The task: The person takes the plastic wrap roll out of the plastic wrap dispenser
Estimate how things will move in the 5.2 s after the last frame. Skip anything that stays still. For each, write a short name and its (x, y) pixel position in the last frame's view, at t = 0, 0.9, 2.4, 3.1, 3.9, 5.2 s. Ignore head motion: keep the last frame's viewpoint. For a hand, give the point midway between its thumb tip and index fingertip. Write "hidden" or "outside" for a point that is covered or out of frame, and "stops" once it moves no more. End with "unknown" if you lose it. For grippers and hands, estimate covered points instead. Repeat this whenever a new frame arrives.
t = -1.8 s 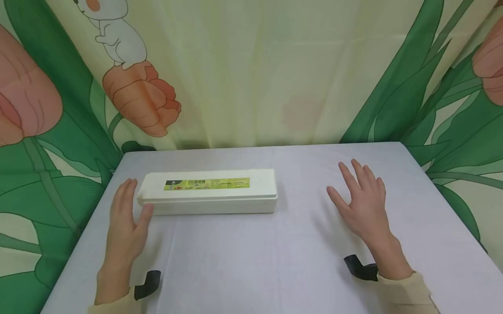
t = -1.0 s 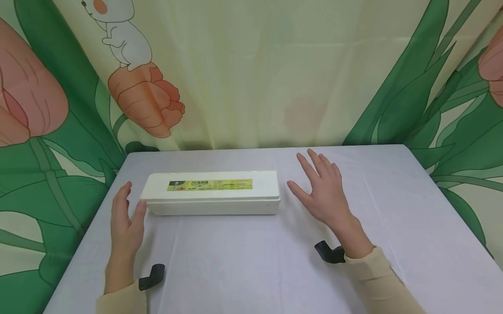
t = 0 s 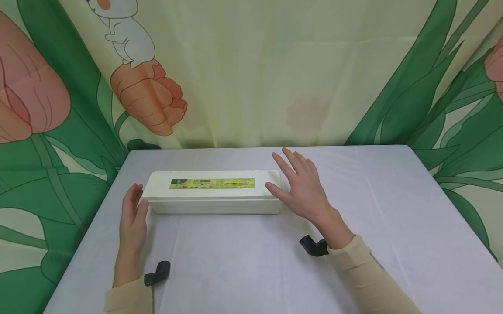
white dispenser lid with yellow-green label: (212, 185) (212, 185) (212, 184) (219, 178) (243, 171) (290, 169)
left hand: (141, 191) (148, 193) (150, 194) (153, 193) (160, 193) (165, 190)
right hand: (274, 170) (249, 183) (248, 189) (256, 185) (285, 183) (331, 192)

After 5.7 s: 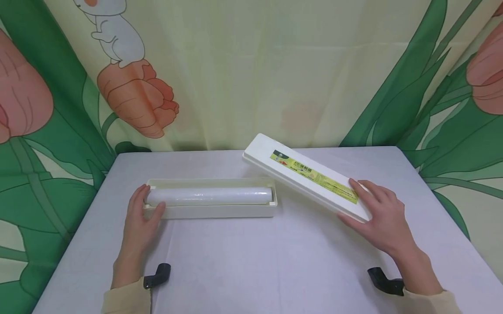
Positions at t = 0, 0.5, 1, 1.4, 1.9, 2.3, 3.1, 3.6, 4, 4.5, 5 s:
white dispenser lid with yellow-green label: (310, 175) (334, 183) (348, 188) (353, 192) (360, 196) (365, 199) (366, 202) (360, 208) stops
right hand: (348, 199) (372, 209) (386, 218) (388, 222) (396, 226) (401, 228) (399, 230) (386, 237) (380, 237) (375, 230) (352, 209)

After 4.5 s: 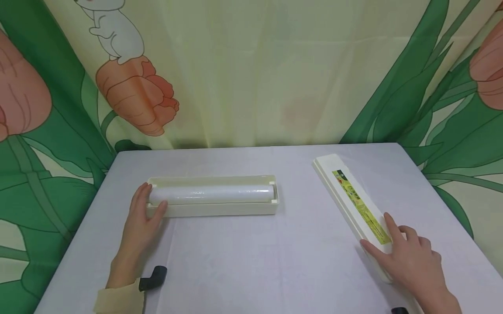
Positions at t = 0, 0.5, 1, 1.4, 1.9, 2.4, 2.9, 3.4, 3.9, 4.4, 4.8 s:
right hand: (379, 228) (355, 207) (326, 186) (292, 180) (265, 181) (251, 185) (247, 189) (246, 194) (246, 191) stops

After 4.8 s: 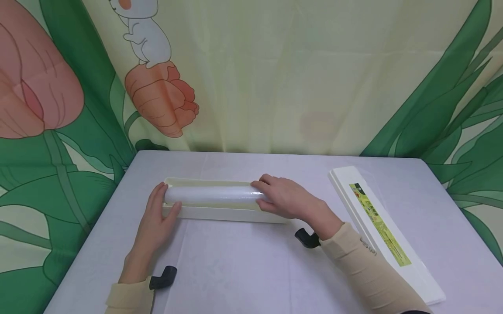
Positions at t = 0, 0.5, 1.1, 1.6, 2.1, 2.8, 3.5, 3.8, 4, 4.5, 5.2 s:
plastic wrap roll: (227, 194) (227, 197) (230, 190) (247, 175) (269, 167) (302, 171) (328, 192) (334, 199) (337, 204) (339, 214) (339, 220)
right hand: (258, 194) (254, 199) (261, 195) (278, 189) (300, 189) (332, 199) (353, 223) (358, 231) (360, 237) (362, 246) (360, 250)

